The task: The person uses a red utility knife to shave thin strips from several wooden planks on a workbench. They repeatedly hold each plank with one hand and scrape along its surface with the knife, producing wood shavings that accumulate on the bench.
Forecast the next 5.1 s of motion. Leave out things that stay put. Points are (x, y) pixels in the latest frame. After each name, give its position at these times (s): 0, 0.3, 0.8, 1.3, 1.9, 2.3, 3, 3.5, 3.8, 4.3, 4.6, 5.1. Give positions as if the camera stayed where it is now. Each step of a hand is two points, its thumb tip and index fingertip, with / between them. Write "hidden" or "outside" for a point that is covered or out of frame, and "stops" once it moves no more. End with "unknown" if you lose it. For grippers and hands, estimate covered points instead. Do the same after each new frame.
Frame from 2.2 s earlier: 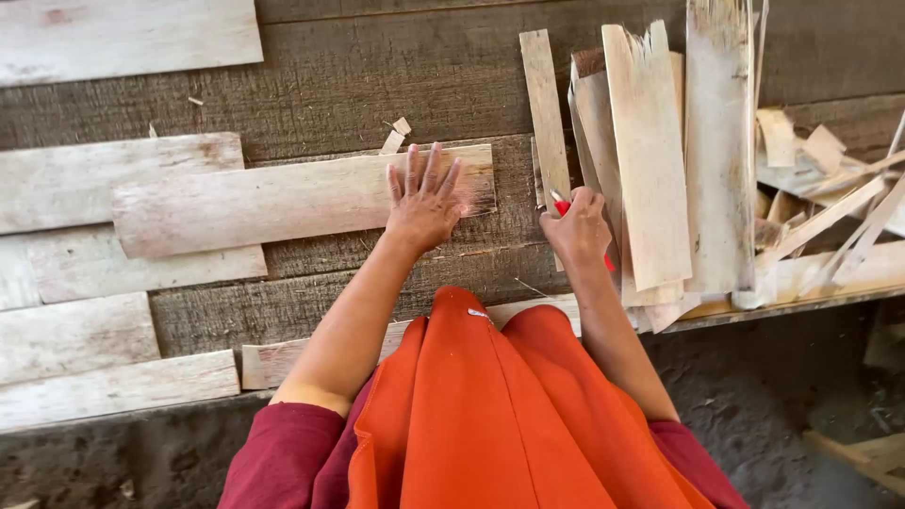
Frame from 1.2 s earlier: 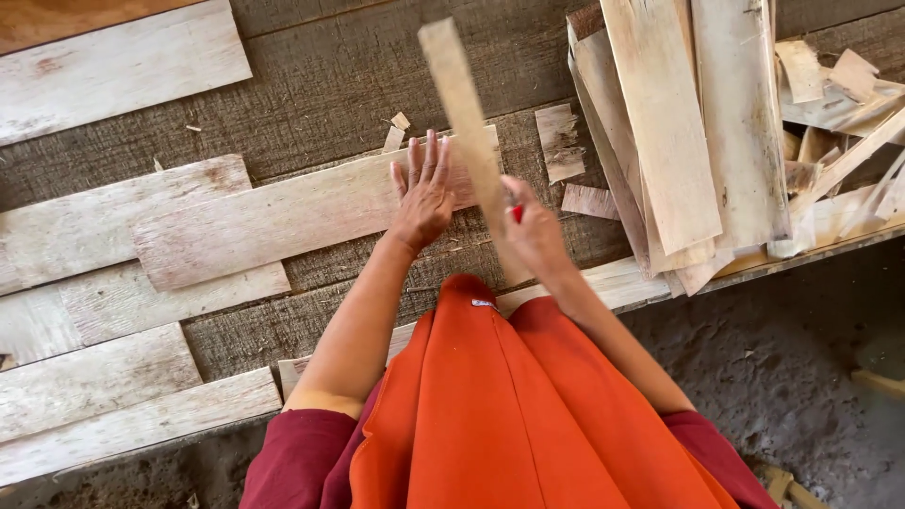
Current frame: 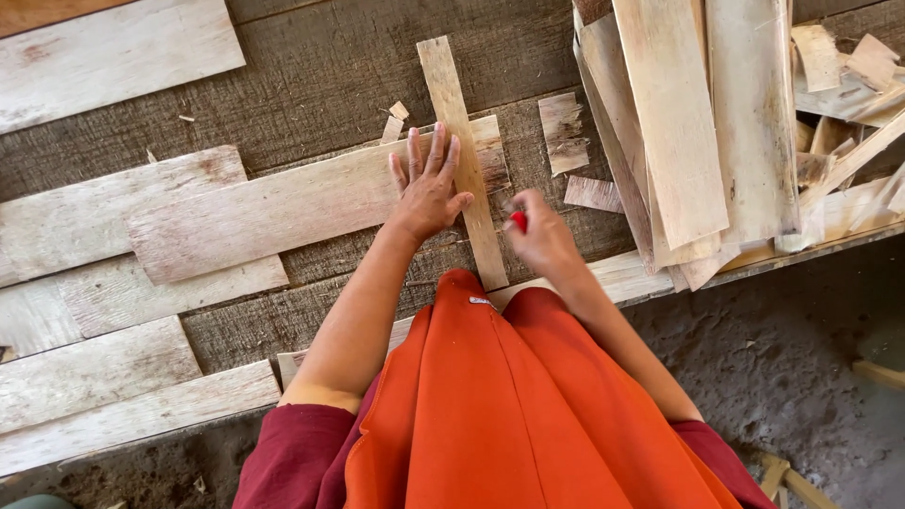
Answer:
red utility knife: (520, 223) (562, 191) (506, 180) (497, 213) hidden hidden (497, 202) (483, 180) (489, 181) (498, 182) (497, 201) (499, 212)
left hand: (474, 198)/(457, 139) (476, 205)/(458, 141) (473, 206)/(457, 143) (468, 205)/(462, 143) (468, 203)/(463, 143) (472, 205)/(462, 141) (460, 200)/(463, 144) (470, 201)/(463, 143) (473, 203)/(463, 142) (467, 200)/(463, 141) (456, 198)/(463, 143) (446, 191)/(464, 142)
right hand: (503, 231)/(508, 208) (548, 173)/(543, 166) (498, 156)/(500, 155) (467, 149)/(475, 147) (485, 208)/(488, 202) (496, 211)/(509, 209) (456, 140)/(472, 146) (487, 203)/(494, 201) (494, 220)/(500, 216) (489, 160)/(494, 161) (470, 144)/(480, 145) (466, 163)/(473, 158)

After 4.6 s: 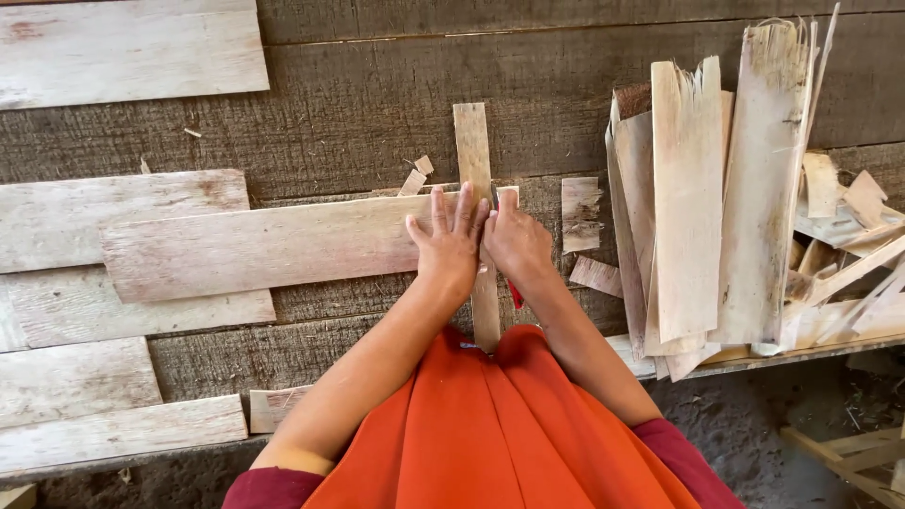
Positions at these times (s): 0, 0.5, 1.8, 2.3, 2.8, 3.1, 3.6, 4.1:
red utility knife: (511, 280) (518, 302) (511, 286) (519, 328) (548, 251) (565, 288) stops
narrow wooden straightedge: (479, 226) (481, 226) (476, 232) (479, 230) (477, 221) (476, 198) (548, 234) (548, 234)
wide pinkish veneer plank: (311, 243) (309, 242) (310, 242) (310, 243) (296, 244) (295, 246) (304, 247) (390, 148)
left hand: (466, 260)/(483, 207) (458, 253)/(484, 207) (478, 268)/(481, 206) (460, 254)/(484, 207) (482, 269)/(483, 205) (464, 262)/(476, 201) (447, 271)/(484, 202) (514, 259)/(499, 255)
right hand: (491, 215)/(501, 214) (489, 243)/(494, 234) (487, 209)/(497, 210) (502, 254)/(503, 246) (535, 265)/(558, 252) (479, 287)/(502, 248) (495, 243)/(511, 218) (624, 225)/(628, 209)

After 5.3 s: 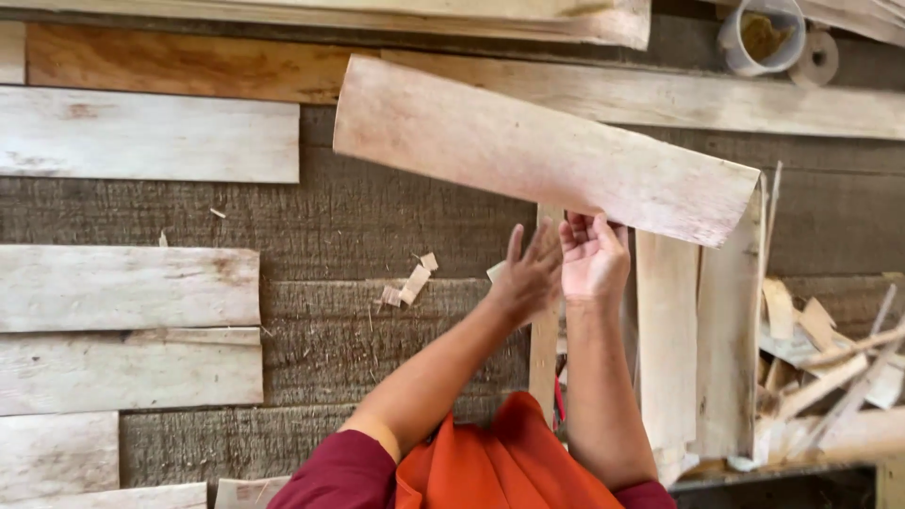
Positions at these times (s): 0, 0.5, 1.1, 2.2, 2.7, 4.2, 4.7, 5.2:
red utility knife: (560, 399) (560, 399) (560, 399) (513, 163) (509, 157) (532, 187) (521, 181) (519, 181)
narrow wooden straightedge: (544, 332) (544, 332) (504, 305) (492, 283) stops
wide pinkish veneer plank: (537, 150) (506, 148) (493, 145) (504, 147) (500, 146) (500, 159) (489, 152) (484, 149)
left hand: (562, 286)/(570, 259) (462, 222)/(470, 193) (528, 312)/(549, 291) (470, 195)/(455, 153) (474, 177)/(480, 102) (478, 193)/(475, 137) (467, 189)/(461, 132) (465, 190)/(452, 125)
right hand: (600, 213)/(604, 213) (563, 192)/(566, 192) (579, 326)/(582, 317) (504, 171)/(517, 153) (496, 148)/(507, 134) (515, 176)/(525, 170) (500, 170)/(511, 161) (497, 169)/(507, 161)

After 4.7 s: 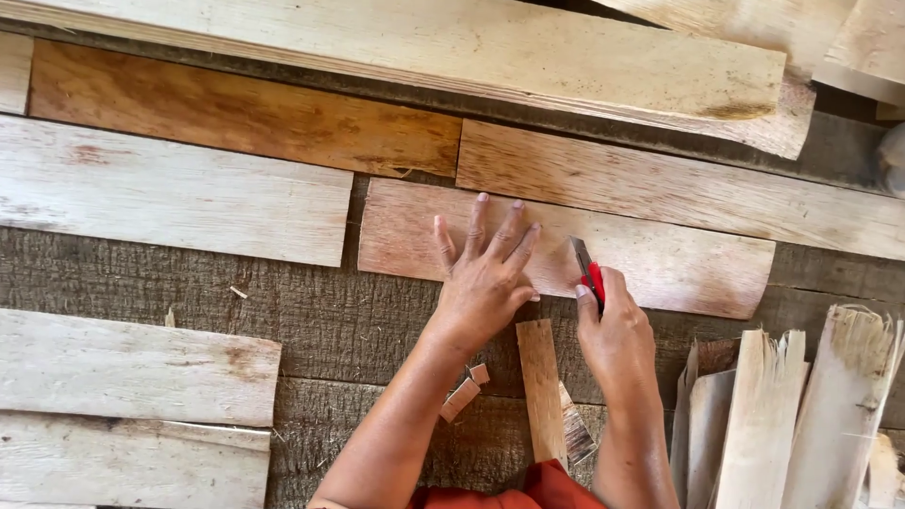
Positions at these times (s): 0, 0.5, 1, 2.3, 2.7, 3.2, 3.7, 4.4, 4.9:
red utility knife: (594, 280) (590, 279) (583, 277) (642, 286) (619, 288) (621, 288) (586, 296) (554, 285) (555, 289)
left hand: (534, 295)/(539, 229) (532, 299)/(531, 222) (526, 298)/(527, 221) (530, 295)/(523, 213) (531, 293)/(524, 212) (529, 293)/(524, 213) (527, 297)/(524, 212) (515, 277)/(514, 211) (516, 278)/(515, 216)
right hand: (583, 289)/(595, 273) (579, 288)/(590, 272) (574, 285)/(582, 271) (629, 298)/(643, 289) (606, 300)/(622, 286) (613, 296)/(620, 289) (573, 306)/(580, 290) (542, 298)/(555, 281) (530, 306)/(554, 279)

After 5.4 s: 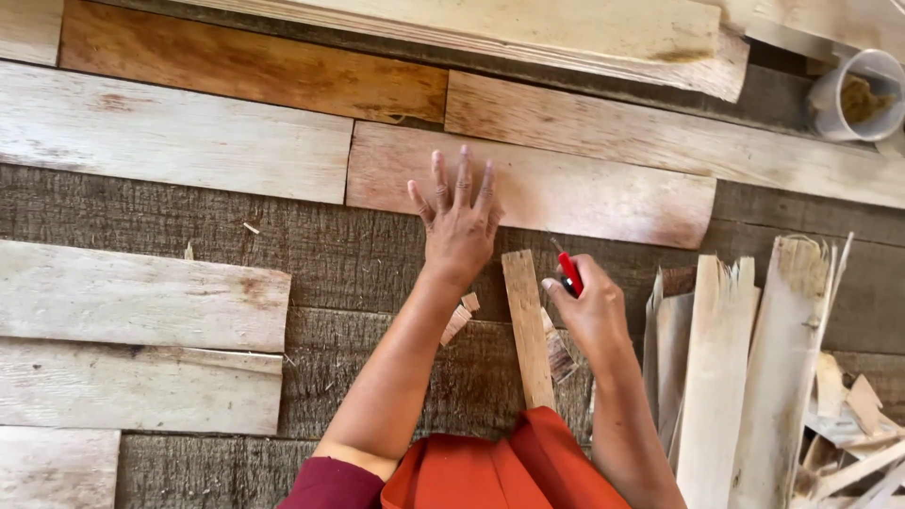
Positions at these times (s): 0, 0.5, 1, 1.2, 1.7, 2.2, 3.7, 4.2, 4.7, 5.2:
red utility knife: (570, 271) (541, 374) (538, 394) (568, 404) (662, 447) (742, 451) (658, 434) (684, 442) (656, 438) (609, 462)
narrow wooden straightedge: (529, 334) (531, 326) (518, 325) (552, 333) (583, 367) stops
wide pinkish veneer plank: (529, 184) (534, 205) stops
brown-streaked rough veneer plank: hidden hidden hidden hidden hidden hidden (650, 350) (660, 392) (597, 391) (561, 400)
pale veneer plank with notched end: (714, 392) (714, 392) (714, 392) (714, 392) (701, 377) (757, 351) (739, 358) (757, 368) (744, 370) (744, 370)
tan grainy veneer plank: hidden hidden hidden hidden hidden (713, 408) (687, 371) (710, 380) (691, 392) (691, 392)
left hand: (499, 211)/(493, 164) (511, 376)/(518, 347) (505, 432)/(526, 394) (531, 437)/(555, 408) (622, 450)/(645, 432) (649, 428)/(655, 410) (649, 450)/(634, 429) (630, 435)/(623, 420) (567, 440)/(556, 415) (561, 469)/(523, 407)
right hand: (546, 289)/(562, 278) (523, 389)/(546, 369) (527, 404)/(552, 399) (560, 417)/(574, 410) (650, 451)/(672, 446) (737, 456)/(751, 451) (644, 440)/(669, 434) (677, 450)/(697, 445) (633, 447)/(635, 434) (581, 463)/(586, 447)

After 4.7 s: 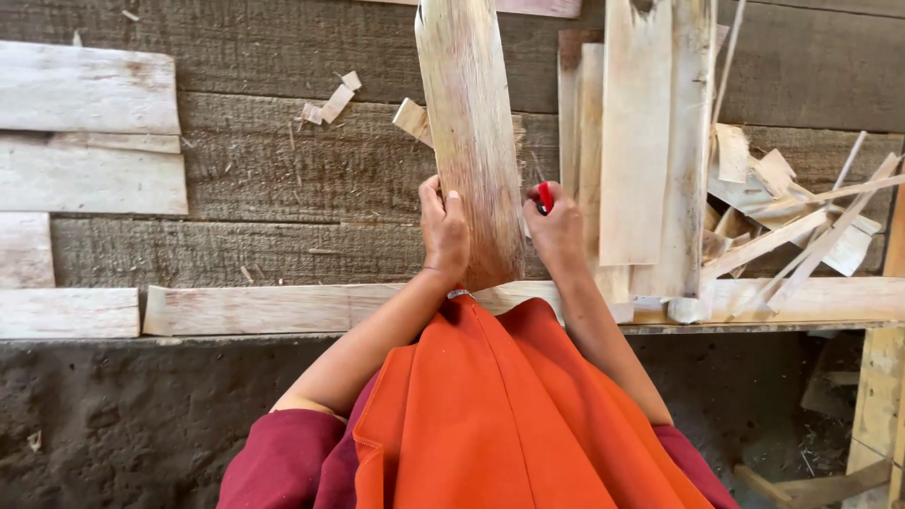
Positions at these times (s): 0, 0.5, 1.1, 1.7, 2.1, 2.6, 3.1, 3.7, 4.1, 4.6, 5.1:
red utility knife: (544, 197) (485, 200) (488, 215) (510, 194) (520, 193) (492, 215) (458, 220) (451, 236) (510, 173) (454, 151) (439, 135)
narrow wooden straightedge: (471, 138) (471, 138) (481, 153) (483, 133) (504, 136) (456, 144) (421, 131) (430, 135) (432, 156) stops
brown-streaked rough veneer plank: (474, 141) (424, 130) (373, 144) (362, 142) (385, 168) (379, 180) stops
left hand: (450, 192)/(443, 176) (419, 179)/(396, 150) (365, 195)/(356, 175) (363, 199)/(354, 176) (335, 176)/(354, 151) (338, 157)/(355, 148) (439, 189)/(429, 143) (445, 192)/(432, 139) (440, 196)/(432, 140) (428, 188)/(430, 141) (424, 183)/(430, 143)
right hand: (523, 206)/(527, 199) (461, 205)/(464, 190) (470, 233)/(496, 220) (488, 214)/(496, 205) (492, 212)/(502, 199) (466, 225)/(475, 196) (438, 236)/(463, 199) (436, 243)/(463, 203) (497, 165)/(501, 173) (442, 158)/(457, 159) (431, 150)/(442, 152)

